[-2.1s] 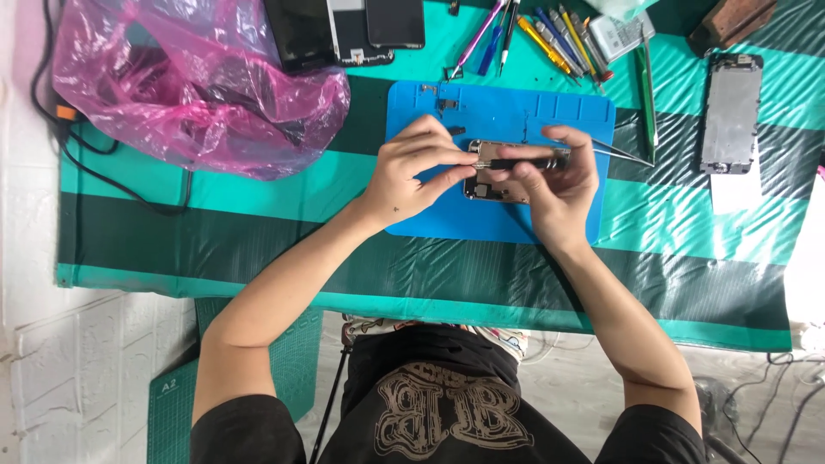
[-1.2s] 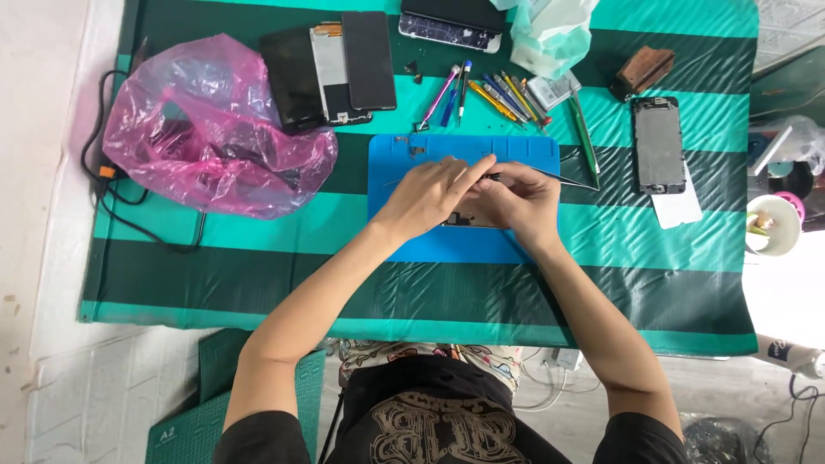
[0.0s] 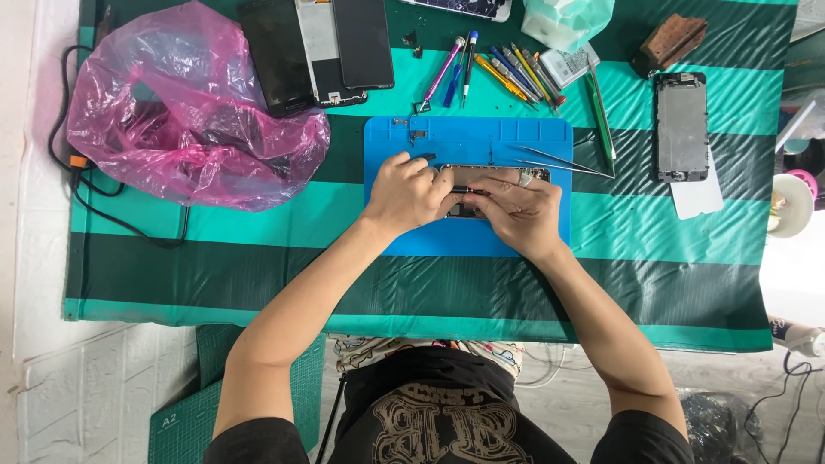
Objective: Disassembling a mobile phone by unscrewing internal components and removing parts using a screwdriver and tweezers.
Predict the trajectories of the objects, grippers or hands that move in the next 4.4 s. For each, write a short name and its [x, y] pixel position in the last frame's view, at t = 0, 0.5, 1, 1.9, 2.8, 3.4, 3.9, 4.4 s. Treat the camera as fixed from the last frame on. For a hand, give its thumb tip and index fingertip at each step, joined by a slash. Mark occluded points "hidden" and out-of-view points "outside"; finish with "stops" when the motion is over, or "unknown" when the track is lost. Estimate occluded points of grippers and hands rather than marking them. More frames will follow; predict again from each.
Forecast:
black precision screwdriver: [460, 189] [449, 174] [453, 164] [459, 172] [462, 178] hidden hidden [472, 181]
round black and silver screwdriver cap: hidden [477, 173] [490, 164] [510, 149] stops
silver metal tweezers: [565, 161] [565, 161] [582, 180] [556, 173] stops
left hand: [456, 175]/[438, 187] [471, 187]/[426, 178] [464, 173]/[440, 166] [462, 168]/[459, 171] [465, 180]/[465, 172] [469, 183]/[463, 172] [469, 192]/[469, 182] [464, 183]/[469, 179]
right hand: [468, 194]/[470, 186] [476, 179]/[473, 171] [498, 151]/[499, 147] [496, 171]/[468, 162] [482, 185]/[466, 174] [477, 187]/[463, 176] [475, 187]/[464, 176] [477, 190]/[471, 178]

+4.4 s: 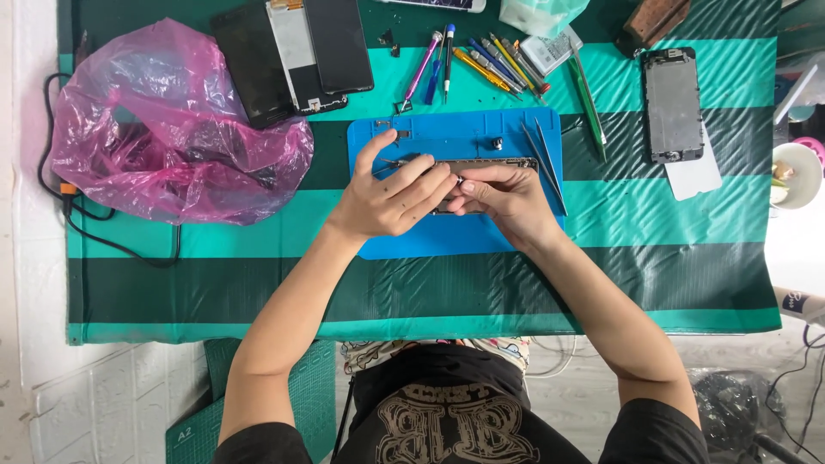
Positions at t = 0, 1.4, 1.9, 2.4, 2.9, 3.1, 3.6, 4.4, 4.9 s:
black precision screwdriver: [455, 180] [460, 185] hidden hidden hidden hidden hidden [440, 201] [443, 199]
left hand: [446, 183]/[451, 178] [455, 183]/[462, 178] [457, 188]/[457, 181] [457, 190]/[464, 187] [455, 189]/[460, 186] [456, 195]/[462, 190] [453, 192]/[458, 187] [425, 180]/[457, 180] [419, 184]/[456, 182]
right hand: [464, 188]/[457, 175] [491, 162]/[479, 165] [481, 165]/[469, 167] [483, 166]/[472, 171] [480, 168]/[471, 174] [483, 168]/[472, 174] [480, 168]/[471, 175] [496, 180]/[483, 176] [493, 180]/[480, 180]

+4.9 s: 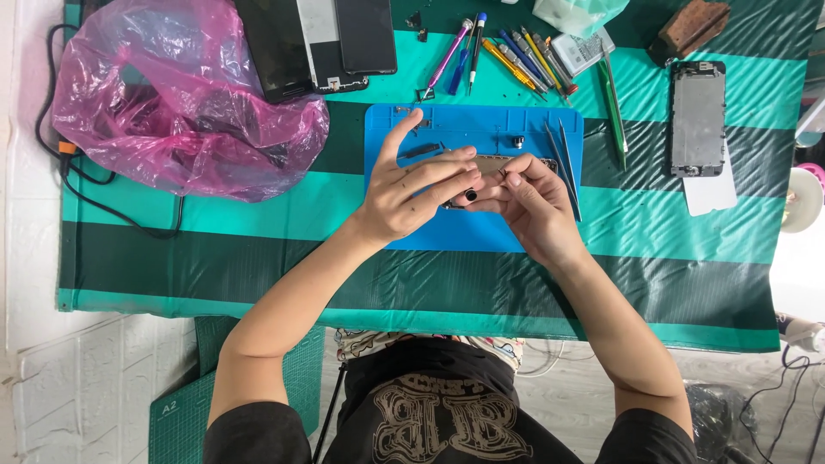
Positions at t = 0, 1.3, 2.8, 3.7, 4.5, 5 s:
black precision screwdriver: [468, 195] [465, 165] [509, 143] [611, 128] [552, 154] [552, 155]
thin dark screwdriver bit: hidden hidden hidden [479, 147] [467, 165] [474, 186]
left hand: [445, 176]/[483, 178] [454, 150]/[457, 126] [444, 187]/[464, 162] [480, 145]/[481, 149] [465, 164]/[473, 147] [471, 191]/[480, 175]
right hand: [514, 178]/[501, 178] [534, 136]/[530, 131] [512, 141]/[500, 142] [622, 115]/[586, 121] [535, 144]/[538, 139] [533, 138]/[536, 139]

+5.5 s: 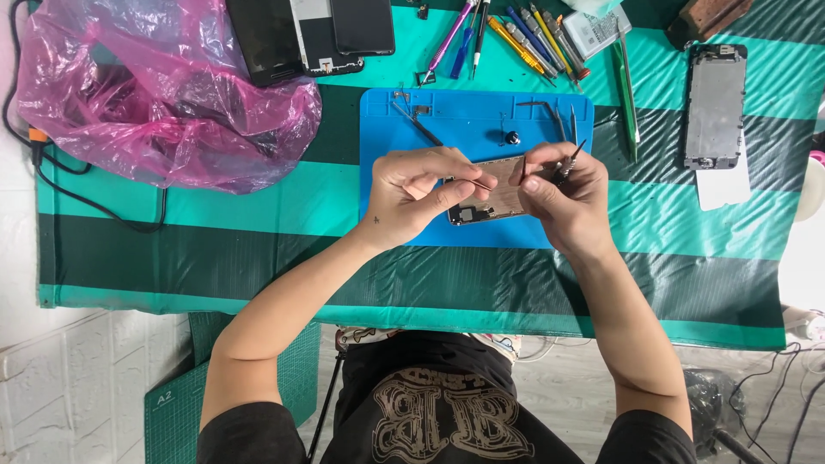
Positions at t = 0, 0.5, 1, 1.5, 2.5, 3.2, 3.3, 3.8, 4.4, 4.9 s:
black precision screwdriver: [563, 170] [556, 185] [557, 178] [610, 125] [574, 115] [552, 166] [552, 168] [546, 176] [539, 196] [533, 209]
thin dark screwdriver bit: [477, 183] [484, 186] [490, 166] [471, 138] [471, 144] [497, 178] [499, 179] [496, 189] [491, 191] [487, 197]
thin dark screwdriver bit: [531, 103] [531, 103] [531, 103] [531, 103] hidden [518, 173] [518, 172] [511, 172] [501, 177] [493, 193]
left hand: [474, 187]/[480, 175] [481, 190]/[488, 181] [479, 175]/[489, 168] [467, 142]/[465, 145] [468, 147]/[467, 151] [480, 181]/[496, 182] [490, 189]/[501, 181] [491, 193]/[496, 188] [488, 192]/[489, 190] [485, 194]/[489, 192]
right hand: [523, 180]/[529, 165] [499, 207]/[516, 184] [502, 189]/[517, 179] [597, 98]/[576, 98] [548, 99]/[552, 98] [526, 164]/[524, 177] [524, 160]/[521, 172] [517, 166]/[511, 179] [502, 184]/[501, 182] [488, 194]/[494, 190]

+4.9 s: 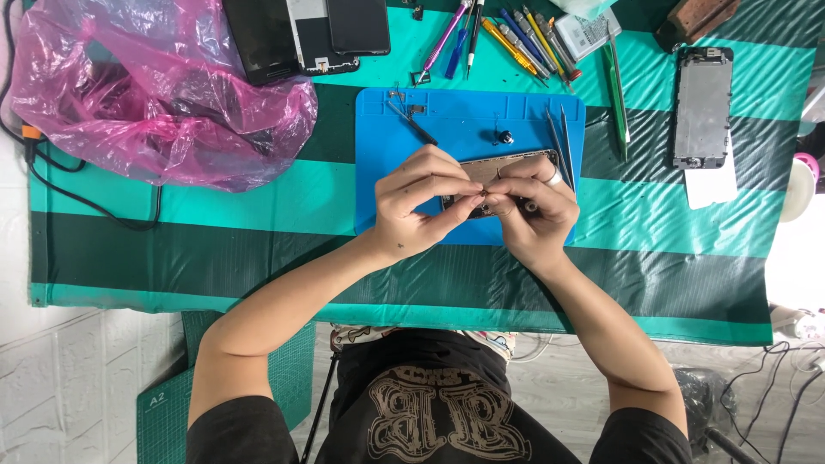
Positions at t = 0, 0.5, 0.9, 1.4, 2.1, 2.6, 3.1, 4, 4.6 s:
gold phone rear housing: [498, 184] [498, 184] [498, 184] [498, 184] [498, 184] [498, 184] [498, 184] [551, 161] [698, 194]
black precision screwdriver: [528, 206] [536, 243] [539, 252] [538, 249] [543, 241] [548, 231] [560, 130] [634, 202] [720, 285]
thin dark screwdriver bit: [483, 193] [486, 208] [489, 221] [484, 224] [484, 226] [484, 219] [476, 139] hidden hidden
left hand: [481, 191]/[485, 188] [487, 205]/[488, 206] [488, 215]/[491, 215] [485, 219]/[486, 216] [484, 217]/[485, 216] [485, 212]/[485, 211] [474, 134]/[470, 140] [497, 234]/[500, 103] [578, 263]/[612, 126]
right hand: [484, 191]/[490, 188] [491, 200]/[489, 208] [490, 201]/[484, 215] [489, 212]/[502, 229] [485, 204]/[501, 222] [482, 201]/[502, 214] [529, 127]/[527, 129] [526, 199]/[563, 168] [647, 242]/[784, 259]

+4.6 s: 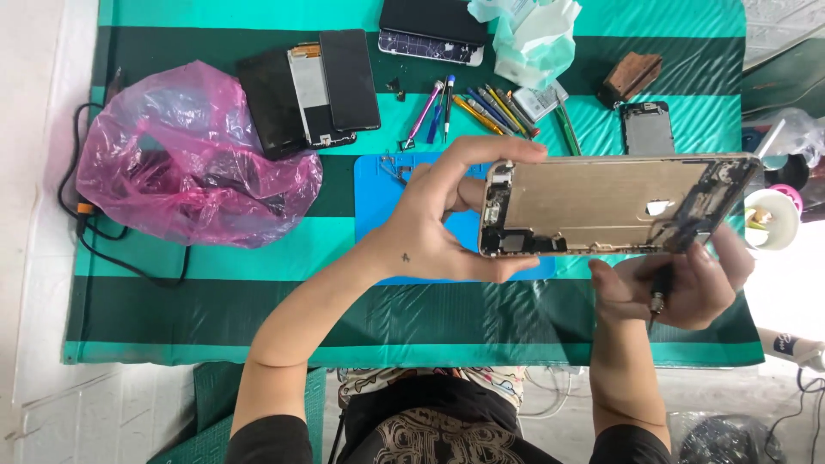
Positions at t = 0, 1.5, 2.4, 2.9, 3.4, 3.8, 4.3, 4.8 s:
gold phone rear housing: [616, 206] [622, 210] [612, 178] [578, 137] [516, 102] [416, 144] [391, 187] [395, 221]
black precision screwdriver: [661, 284] [659, 279] [651, 264] [637, 240] [597, 208] [545, 201] [548, 230] [546, 262]
left hand: [529, 267]/[530, 158] [542, 269]/[546, 184] [535, 238]/[541, 148] [526, 202]/[514, 98] [471, 141]/[455, 82] [468, 210]/[447, 174] [447, 214]/[416, 152] [455, 228]/[456, 179]
right hand: [600, 254]/[702, 255] [644, 245]/[687, 228] [622, 214]/[680, 195] [593, 189]/[647, 159] [589, 203]/[597, 193] [519, 205]/[548, 195] [533, 234]/[544, 226] [504, 252]/[524, 253]

